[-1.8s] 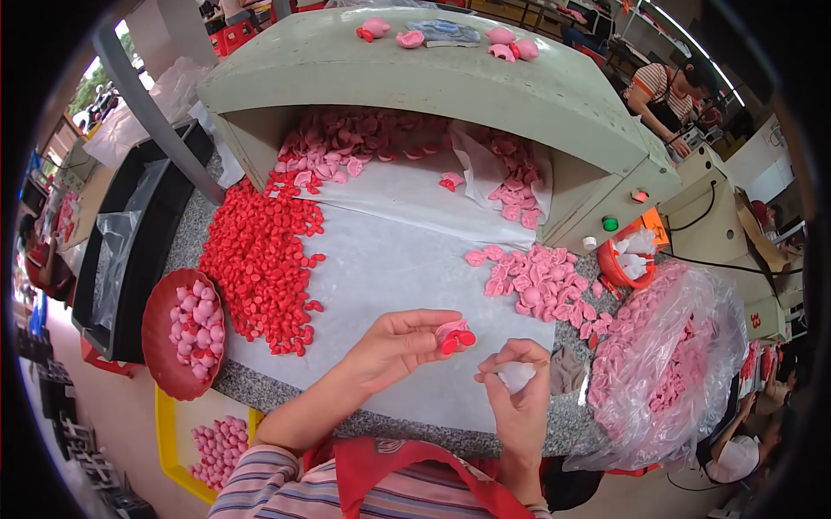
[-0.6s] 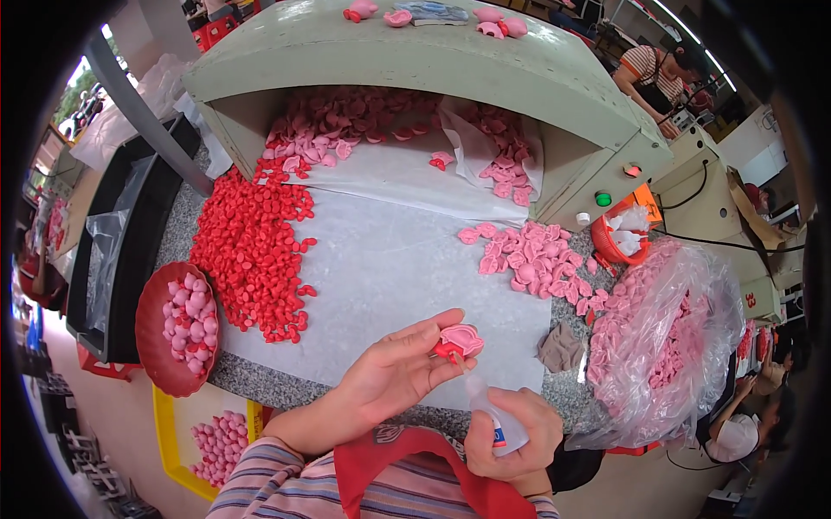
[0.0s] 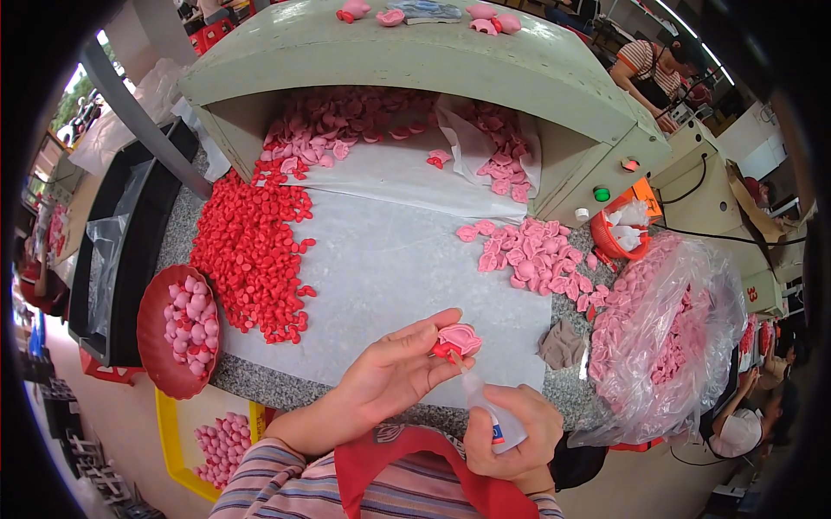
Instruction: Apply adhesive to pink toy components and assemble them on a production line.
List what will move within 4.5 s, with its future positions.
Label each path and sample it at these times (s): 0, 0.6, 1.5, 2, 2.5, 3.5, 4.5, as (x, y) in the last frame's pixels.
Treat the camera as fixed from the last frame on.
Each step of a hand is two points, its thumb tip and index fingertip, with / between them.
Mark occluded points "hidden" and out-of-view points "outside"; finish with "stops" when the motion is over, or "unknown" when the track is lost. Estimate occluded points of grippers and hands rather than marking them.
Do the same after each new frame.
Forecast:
translucent glue bottle: (496, 416) (499, 420) (494, 422) (493, 423) (493, 421) (506, 414) (513, 415)
right hand: (472, 407)/(493, 389) (478, 407)/(497, 391) (473, 407)/(492, 391) (472, 407)/(490, 392) (476, 410)/(494, 393) (486, 400)/(509, 384) (492, 400)/(515, 388)

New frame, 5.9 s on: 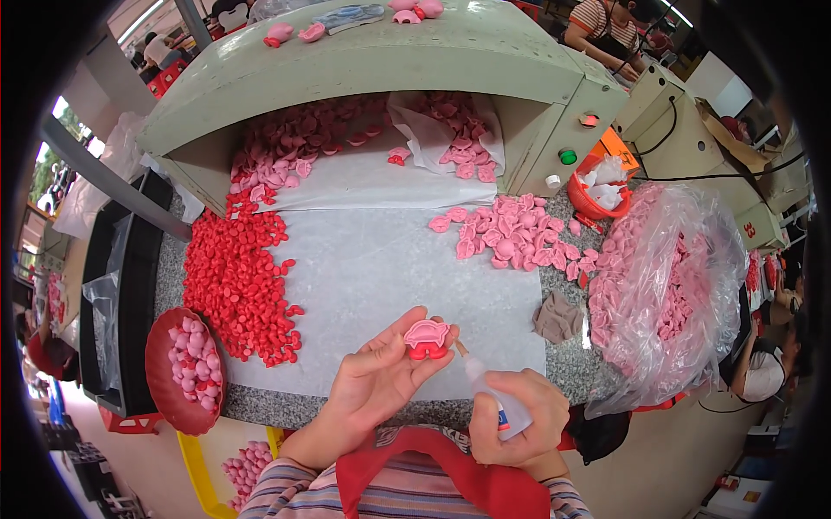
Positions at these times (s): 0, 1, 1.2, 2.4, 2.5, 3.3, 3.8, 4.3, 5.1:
translucent glue bottle: (500, 402) (489, 408) (488, 411) (484, 419) (485, 419) (476, 419) (483, 419) (504, 278) (506, 326)
pink toy half shell: (500, 263) (500, 263) (500, 263) (500, 263) (500, 263) (500, 263) (500, 263) (499, 262) (491, 312)
right hand: (480, 392)/(497, 374) (469, 397)/(482, 379) (469, 400)/(481, 382) (469, 412)/(477, 392) (470, 413)/(478, 393) (462, 413)/(467, 392) (470, 413)/(479, 386) (499, 277)/(509, 268) (503, 320)/(499, 306)

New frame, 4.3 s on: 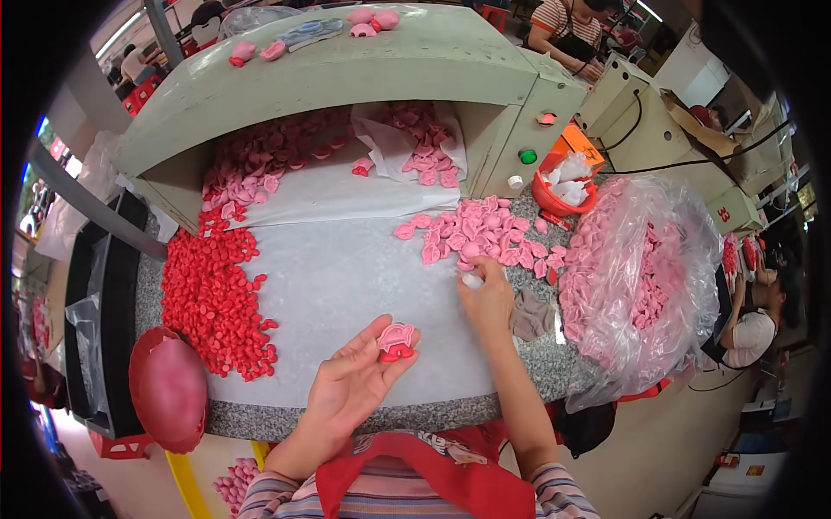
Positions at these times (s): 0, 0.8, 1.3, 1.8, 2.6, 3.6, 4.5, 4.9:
pink toy half with red feet: (396, 341) (391, 333) (391, 332) (410, 340) (407, 358) (413, 360) (413, 370) (411, 374)
translucent glue bottle: (471, 280) (477, 327) (468, 330) (490, 342) (457, 402) (455, 409) (450, 424) (448, 432)
pink toy half shell: (465, 265) (459, 314) (451, 321) (437, 342) (402, 358) (404, 361) (401, 372) (401, 375)
left hand: (371, 342)/(386, 317) (363, 331)/(380, 311) (366, 332)/(384, 312) (379, 339)/(400, 319) (392, 364)/(403, 338) (399, 369)/(408, 345) (401, 379)/(405, 366) (404, 387)/(405, 374)
right hand: (467, 279)/(476, 270) (473, 322)/(468, 307) (455, 327)/(462, 313) (461, 350)/(448, 330) (418, 373)/(425, 353) (419, 374)/(426, 359) (419, 383)/(426, 375) (423, 394)/(424, 384)

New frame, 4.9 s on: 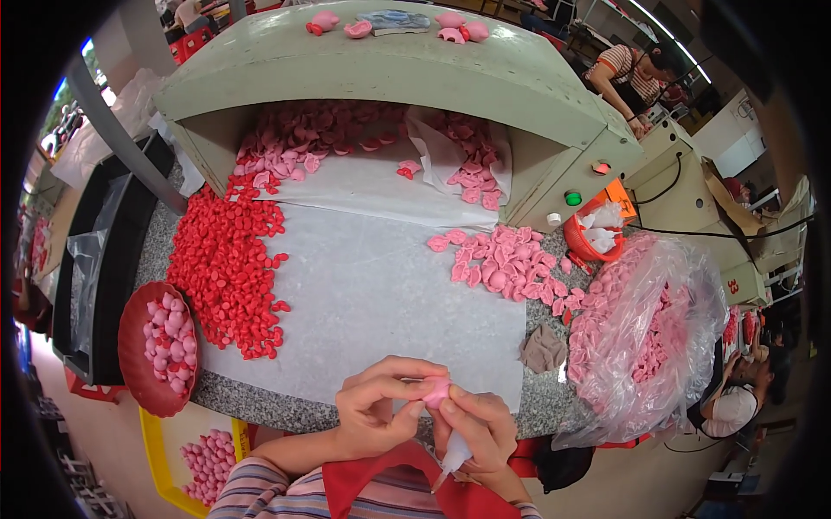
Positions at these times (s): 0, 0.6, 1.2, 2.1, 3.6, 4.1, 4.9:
pink toy half with red feet: (432, 389) (431, 391) (431, 388) (409, 380) (420, 378) (417, 371) (421, 357)
translucent glue bottle: (456, 452) (456, 453) (461, 448) (465, 422) (473, 401) (462, 360) (450, 394)
pink toy half shell: (436, 393) (435, 395) (434, 391) (407, 377) (419, 378) (414, 368) (411, 350)
left hand: (423, 401)/(429, 389) (424, 405)/(427, 389) (420, 397)/(418, 384) (382, 361)/(398, 358) (396, 371)/(404, 363) (423, 383)/(423, 355) (400, 353)/(416, 338)
right hand: (435, 410)/(444, 402) (436, 409)/(445, 403) (430, 408)/(447, 396) (430, 399)/(444, 381) (434, 386)/(442, 384) (429, 364)/(435, 363) (418, 376)/(443, 363)

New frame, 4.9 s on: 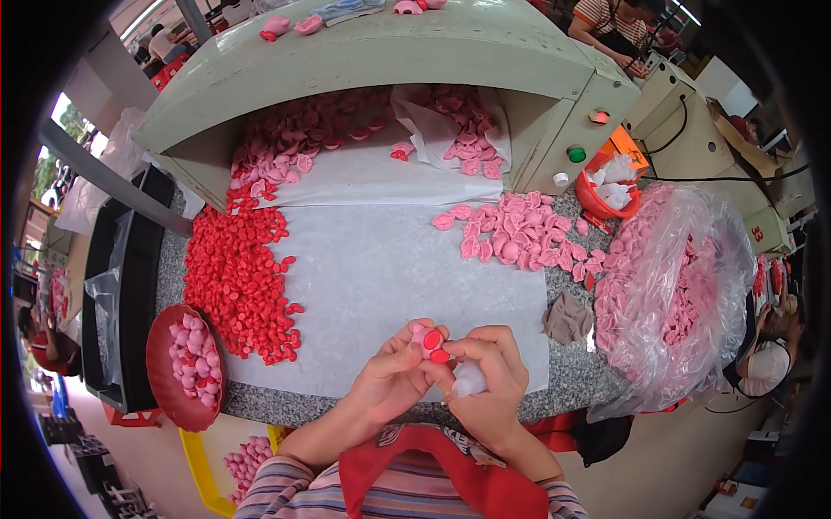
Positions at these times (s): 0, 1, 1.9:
pink toy half with red feet: (431, 344) (425, 360) (408, 357)
translucent glue bottle: (466, 380) (459, 400) (460, 405)
pink toy half shell: (421, 337) (416, 355) (408, 361)
left hand: (408, 343)/(425, 324) (422, 375)/(428, 344) (411, 386)/(408, 341)
right hand: (432, 364)/(454, 348) (432, 376)/(442, 359) (432, 376)/(442, 370)

